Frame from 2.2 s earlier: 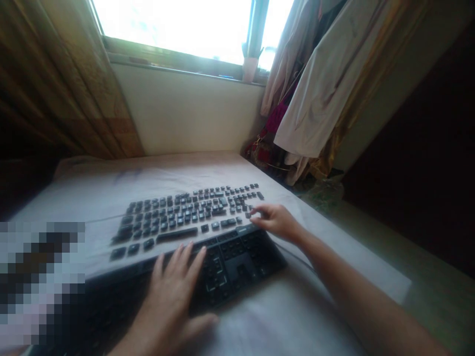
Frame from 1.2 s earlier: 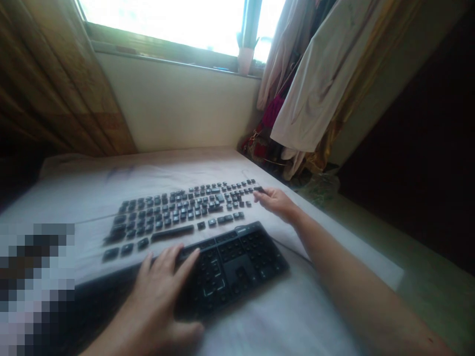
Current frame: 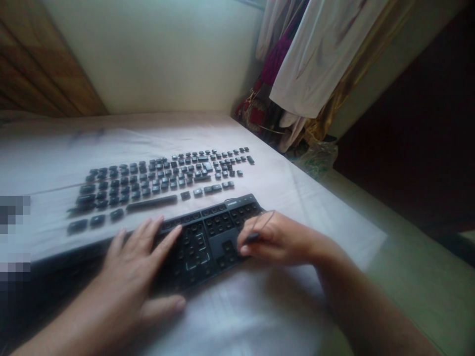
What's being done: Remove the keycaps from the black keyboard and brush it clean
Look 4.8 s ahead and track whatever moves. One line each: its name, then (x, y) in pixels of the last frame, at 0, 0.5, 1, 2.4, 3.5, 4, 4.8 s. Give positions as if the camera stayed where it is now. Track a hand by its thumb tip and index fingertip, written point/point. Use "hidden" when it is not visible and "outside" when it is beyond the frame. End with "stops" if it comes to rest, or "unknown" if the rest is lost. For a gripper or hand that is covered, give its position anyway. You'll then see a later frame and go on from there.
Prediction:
wire keycap puller with black handle: (257, 232) (256, 233) (258, 227) (239, 216) (236, 231) (234, 245) (216, 253)
small black keycap: hidden hidden hidden (209, 259) (198, 261) (195, 259) (187, 254)
left hand: (178, 291)/(176, 230) (179, 290)/(177, 230) (179, 292)/(177, 230) (199, 279)/(197, 247) (193, 266)/(201, 260) (189, 266)/(195, 265) (191, 262)/(193, 257)
right hand: (241, 251)/(242, 259) (241, 248)/(245, 255) (241, 244)/(243, 253) (213, 241)/(217, 255) (205, 248)/(199, 256) (206, 250)/(196, 255) (198, 260)/(192, 255)

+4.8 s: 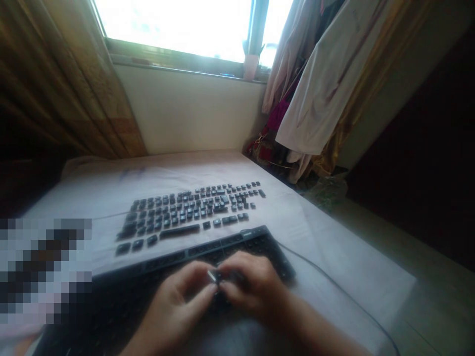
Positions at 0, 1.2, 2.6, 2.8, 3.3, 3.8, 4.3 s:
wire keycap puller with black handle: (239, 278) (261, 209) (294, 235) (295, 243) (278, 249) (293, 263) (298, 264)
small black keycap: (215, 276) (252, 214) stops
left hand: (218, 284)/(218, 282) (209, 313)/(221, 265) (217, 311)/(223, 264) (217, 311)/(222, 265) (219, 309)/(221, 266) stops
right hand: (224, 282)/(219, 277) (256, 217)/(252, 215) (273, 246)/(278, 254) (275, 252)/(277, 261) (262, 251)/(267, 264) (273, 258)/(272, 271) (279, 256)/(282, 274)

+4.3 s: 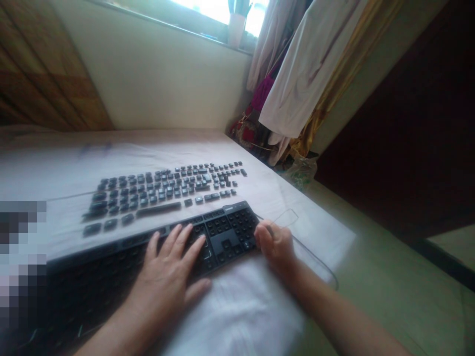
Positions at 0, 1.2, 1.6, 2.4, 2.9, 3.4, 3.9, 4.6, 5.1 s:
wire keycap puller with black handle: (273, 229) (243, 254) (249, 226) (255, 183) (250, 186) (277, 175) (279, 212) (278, 219) (277, 221)
wide black keycap: hidden (212, 257) (229, 220) (241, 185) (241, 189) stops
left hand: (205, 273)/(204, 238) (209, 265)/(208, 257) (201, 256)/(202, 248) (194, 272)/(205, 234) (196, 274)/(205, 236) (201, 270)/(204, 235) (204, 271)/(203, 235) stops
right hand: (257, 224)/(259, 239) (218, 250)/(218, 259) (235, 222)/(228, 231) (247, 189)/(243, 187) (243, 191)/(243, 189) (263, 172)/(255, 188) (260, 218)/(262, 224) (263, 238)/(259, 237) (260, 236)/(262, 239)

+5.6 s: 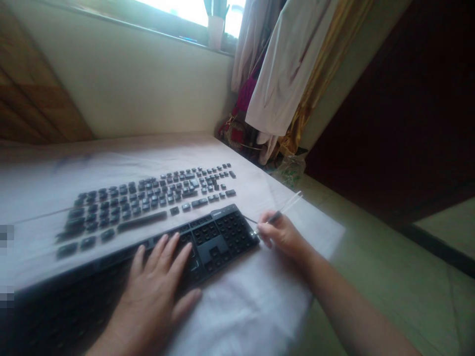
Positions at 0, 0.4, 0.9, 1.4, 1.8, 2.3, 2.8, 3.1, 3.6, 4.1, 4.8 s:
wire keycap puller with black handle: (278, 215) (244, 228) (222, 248) (226, 249) (208, 252) (212, 246) (244, 184) (242, 186) (264, 170) (273, 211) (271, 216)
small black keycap: (254, 233) (214, 251) (188, 264) (193, 262) (192, 260) (195, 256) (240, 189) stops
left hand: (193, 284)/(189, 247) (192, 281)/(191, 248) (187, 271)/(190, 266) (183, 272)/(192, 260) (185, 270)/(190, 257) (185, 273)/(189, 252) (183, 279)/(193, 262) (184, 279)/(193, 261) (187, 279)/(195, 267) (195, 288)/(200, 265) (193, 286)/(200, 264)
right hand: (253, 227)/(261, 232) (216, 247)/(223, 249) (190, 263)/(189, 270) (200, 246)/(193, 254) (200, 259)/(192, 256) (204, 251)/(202, 245) (238, 189)/(238, 186) (237, 193)/(237, 188) (254, 174)/(248, 186) (255, 220)/(256, 220) (258, 231)/(256, 231)

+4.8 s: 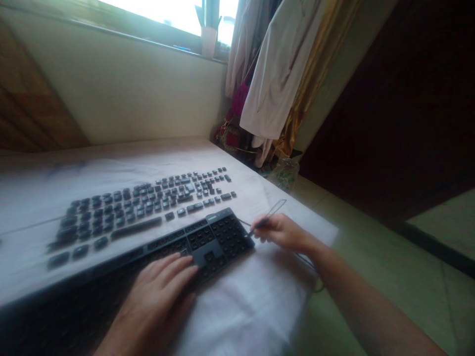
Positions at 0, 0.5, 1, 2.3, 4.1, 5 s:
wire keycap puller with black handle: (265, 219) (249, 224) (251, 230) (275, 226) hidden (247, 211)
long black keycap: hidden hidden hidden (253, 230) hidden (238, 196)
right hand: (253, 234)/(251, 234) (247, 237)/(249, 243) (246, 239)/(243, 245) (252, 228)/(252, 228) unknown

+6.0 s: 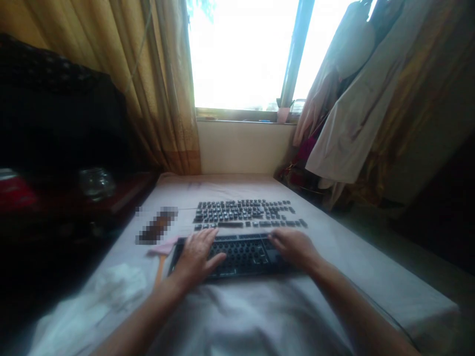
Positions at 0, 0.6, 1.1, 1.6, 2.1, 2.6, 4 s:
wire keycap puller with black handle: (274, 238) (183, 222) (177, 230) stops
orange-handled brush: (160, 269) (160, 269) (160, 269) (159, 273) (142, 267) (214, 246) (239, 233)
smartphone: (157, 226) (157, 226) (157, 226) (157, 226) (157, 226) (157, 226) (154, 215)
left hand: (219, 253)/(217, 231) (179, 237)/(174, 232) (169, 243)/(163, 237) (166, 267)/(156, 276) (159, 264)/(146, 271) (209, 258)/(201, 263) (160, 210)/(159, 215)
right hand: (271, 237)/(270, 241) (235, 232)/(231, 224) (240, 234)/(235, 234) (239, 235)/(233, 237) (237, 238)/(229, 241) (217, 249)/(213, 248) (234, 237)/(228, 242)

